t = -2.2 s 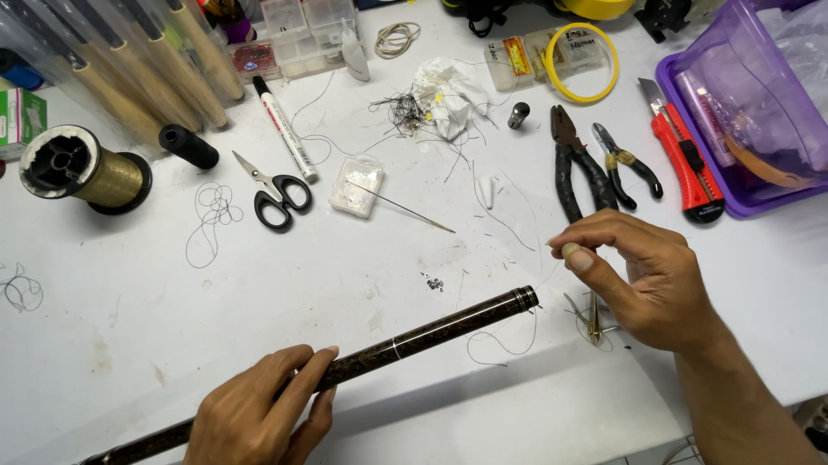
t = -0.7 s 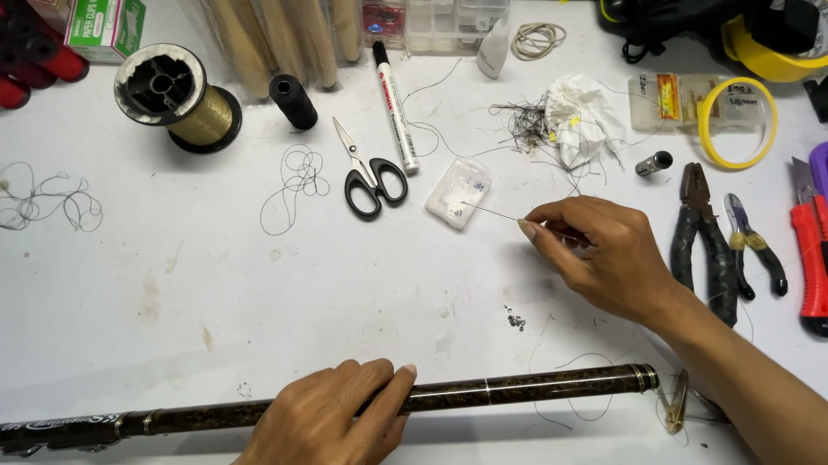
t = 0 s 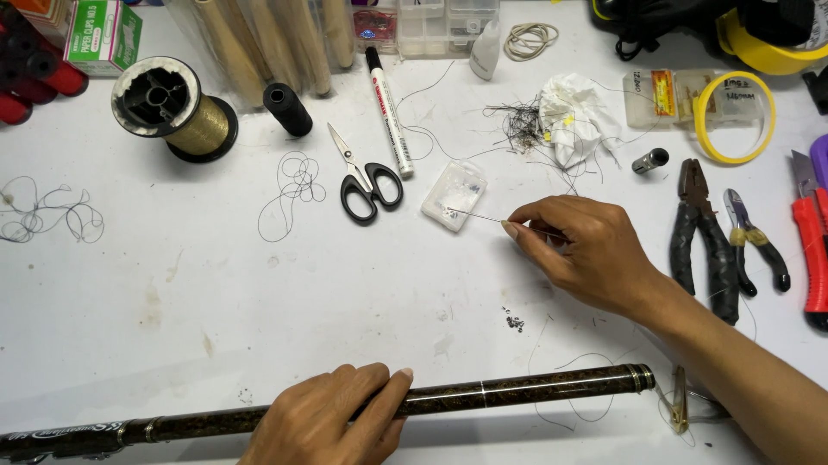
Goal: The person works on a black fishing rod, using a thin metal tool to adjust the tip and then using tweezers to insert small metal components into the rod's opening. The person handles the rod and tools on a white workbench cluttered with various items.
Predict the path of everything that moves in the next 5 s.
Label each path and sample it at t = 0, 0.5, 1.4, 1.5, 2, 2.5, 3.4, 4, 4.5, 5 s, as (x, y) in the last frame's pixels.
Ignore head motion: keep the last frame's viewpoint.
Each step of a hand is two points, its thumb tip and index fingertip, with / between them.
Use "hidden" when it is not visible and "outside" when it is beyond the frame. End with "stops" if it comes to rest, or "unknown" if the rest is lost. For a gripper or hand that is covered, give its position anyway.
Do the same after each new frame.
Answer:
black telescopic fishing rod: (424, 400) (417, 400) (410, 396) (409, 395) (408, 397) (409, 398) (408, 403) (405, 403) (403, 403) (412, 402)
thin metal needle tool: (503, 222) (602, 260) (740, 447) (738, 446) (736, 440) (736, 436) (739, 440) (740, 443) (738, 443) (741, 450)
left hand: (387, 391)/(401, 377) (383, 397)/(398, 371) (380, 402)/(392, 372) (379, 401)/(392, 371) (376, 397)/(392, 371) (374, 395)/(390, 373) (373, 393)/(389, 380) (370, 398)/(387, 380) (371, 399)/(386, 382) (387, 401)/(393, 382)
right hand: (512, 228)/(515, 227) (602, 271)/(602, 266) (738, 444)/(758, 442) (736, 442)/(756, 439) (735, 437)/(750, 436) (737, 435)/(752, 433) (741, 440)/(752, 435) (740, 446)/(751, 437) stops

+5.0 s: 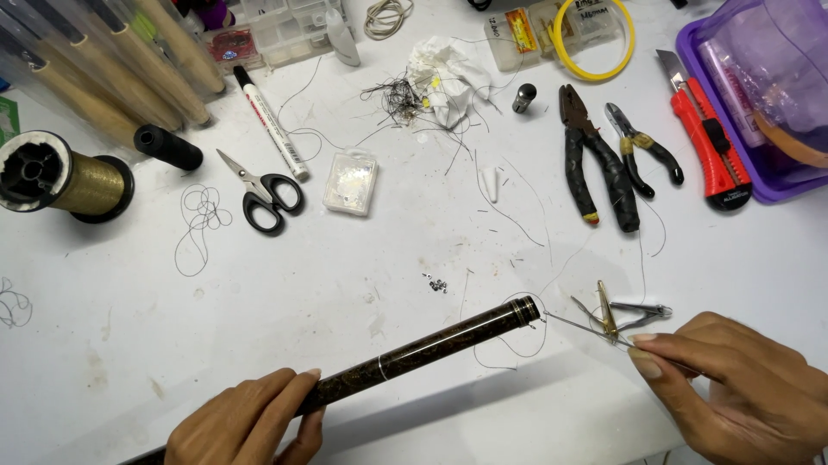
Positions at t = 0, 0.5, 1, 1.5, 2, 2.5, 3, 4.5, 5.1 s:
thin metal needle tool: (622, 342) (622, 344) (611, 347) (612, 349) (590, 250) (402, 189) (407, 185) (600, 338) (612, 339)
right hand: (639, 344)/(644, 333) (639, 349)/(642, 334) (634, 347)/(631, 329) (632, 351)/(629, 335) (599, 253)/(606, 247) (406, 190)/(413, 189) (415, 188)/(424, 187) (624, 348)/(627, 333) (635, 349)/(642, 336)

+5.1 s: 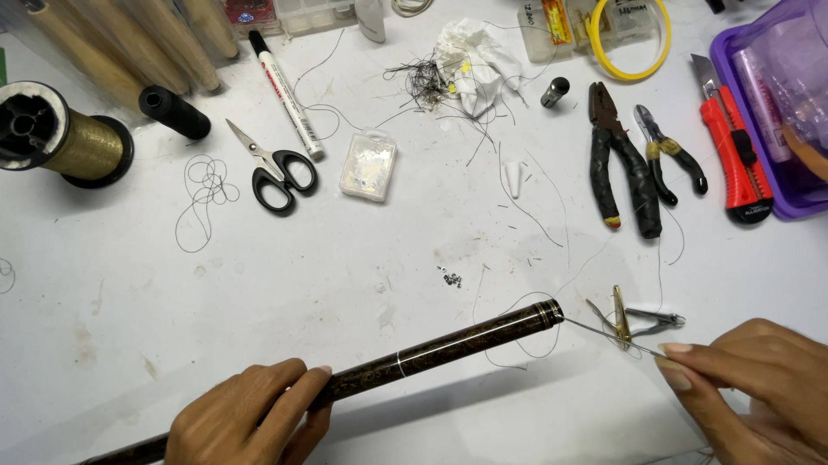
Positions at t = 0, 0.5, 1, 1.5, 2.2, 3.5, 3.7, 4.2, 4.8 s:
black telescopic fishing rod: (349, 381) (358, 384) (351, 392) (345, 392) (345, 368) (341, 359) (335, 352) (324, 335) (319, 333)
thin metal needle tool: (643, 349) (579, 199) (419, 181) (425, 191) stops
left hand: (316, 381)/(321, 371) (325, 382)/(332, 376) (320, 396)/(329, 385) (320, 403)/(319, 383) (321, 384)/(323, 356) (325, 374)/(318, 349) (316, 365)/(310, 340) (297, 327)/(289, 334) (297, 331)/(286, 328)
right hand: (662, 360)/(672, 348) (582, 212)/(590, 210) (428, 191)/(440, 185) (458, 205)/(473, 196) (606, 219)/(607, 223) (656, 187)/(657, 180) (780, 137)/(778, 140) (732, 162)/(733, 172) (685, 166)/(691, 171)

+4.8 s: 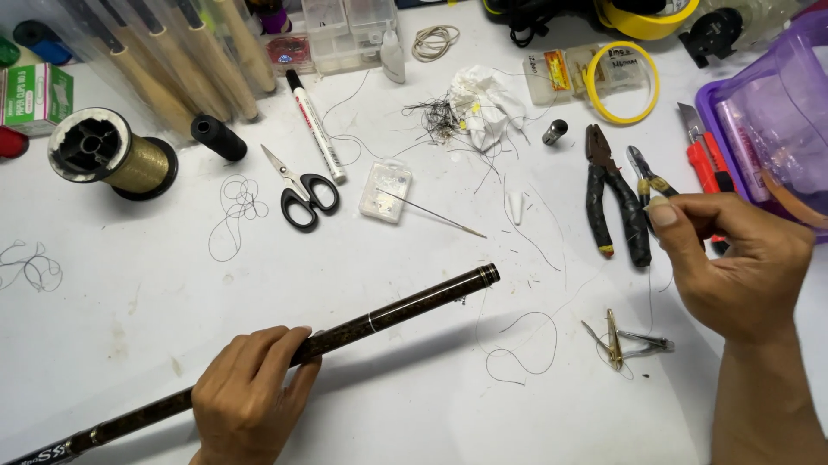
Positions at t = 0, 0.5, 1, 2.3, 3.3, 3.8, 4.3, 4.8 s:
black telescopic fishing rod: (331, 338) (331, 335) (341, 310) (378, 294) (355, 312) (352, 318) (347, 320) (328, 393)
left hand: (312, 336)/(302, 333) (307, 338)/(302, 332) (329, 322)/(316, 306) (365, 311)/(355, 295) (338, 340)/(311, 326) (331, 346)/(306, 333) (328, 352)/(302, 341) (288, 449)/(292, 378)
right hand: (662, 202)/(668, 206) (653, 193)/(654, 199) (663, 182)/(661, 187) (639, 196)/(634, 207) (524, 263)/(495, 263) (528, 262)/(505, 265) (537, 261)/(514, 262) (620, 280)/(589, 278)

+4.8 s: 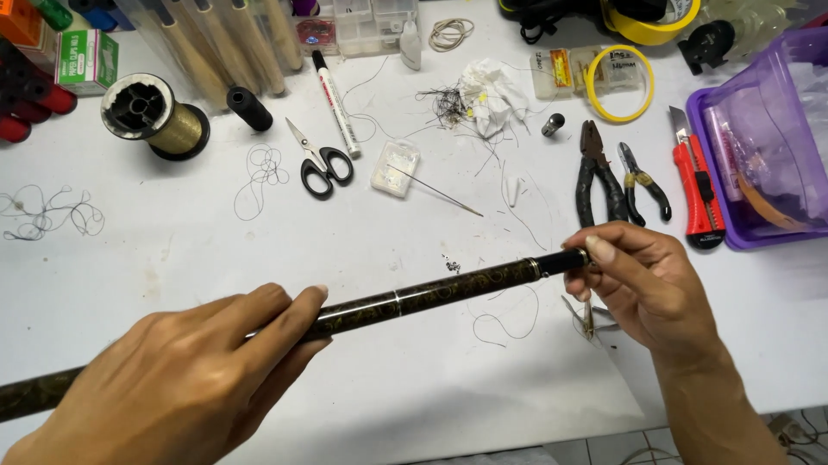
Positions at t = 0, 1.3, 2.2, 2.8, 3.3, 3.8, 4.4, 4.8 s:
black telescopic fishing rod: (343, 316) (329, 336) (346, 322) (331, 327) (343, 354) (336, 384) stops
left hand: (310, 351)/(316, 298) (294, 369)/(306, 311) (318, 345)/(326, 299) (310, 357)/(321, 318) (327, 380)/(331, 341) (321, 412)/(326, 368) (325, 420)/(329, 377) (323, 422)/(325, 379)
right hand: (593, 248)/(568, 246) (574, 298)/(582, 231) (581, 264)/(580, 231) (565, 280)/(544, 262) (513, 303)/(518, 282) (491, 332)/(483, 305) (493, 330)/(484, 306) (522, 310)/(499, 277)

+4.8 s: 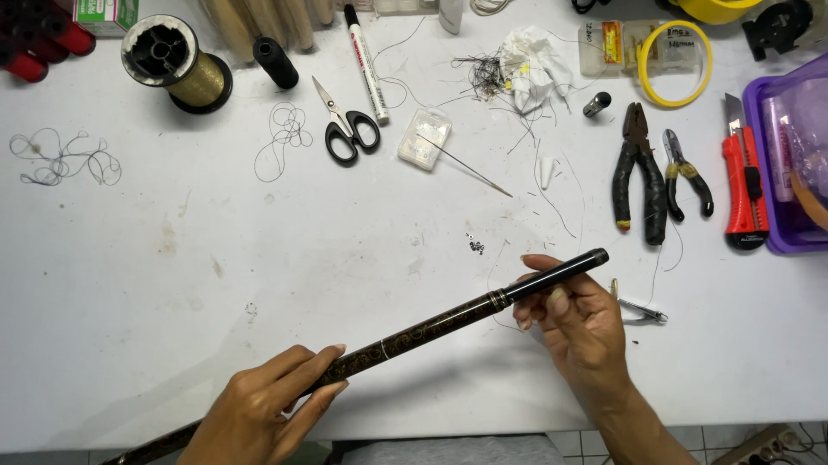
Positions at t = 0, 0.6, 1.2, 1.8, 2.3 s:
black telescopic fishing rod: (354, 360) (347, 366) (365, 376) (386, 377) (414, 364)
left hand: (340, 392)/(344, 349) (333, 397)/(336, 355) (312, 432)/(309, 410) (298, 459)/(300, 446) outside
right hand: (555, 295)/(529, 259) (556, 267)/(544, 259) (570, 248)/(557, 237) (562, 246)/(548, 237) (571, 233)/(559, 223)

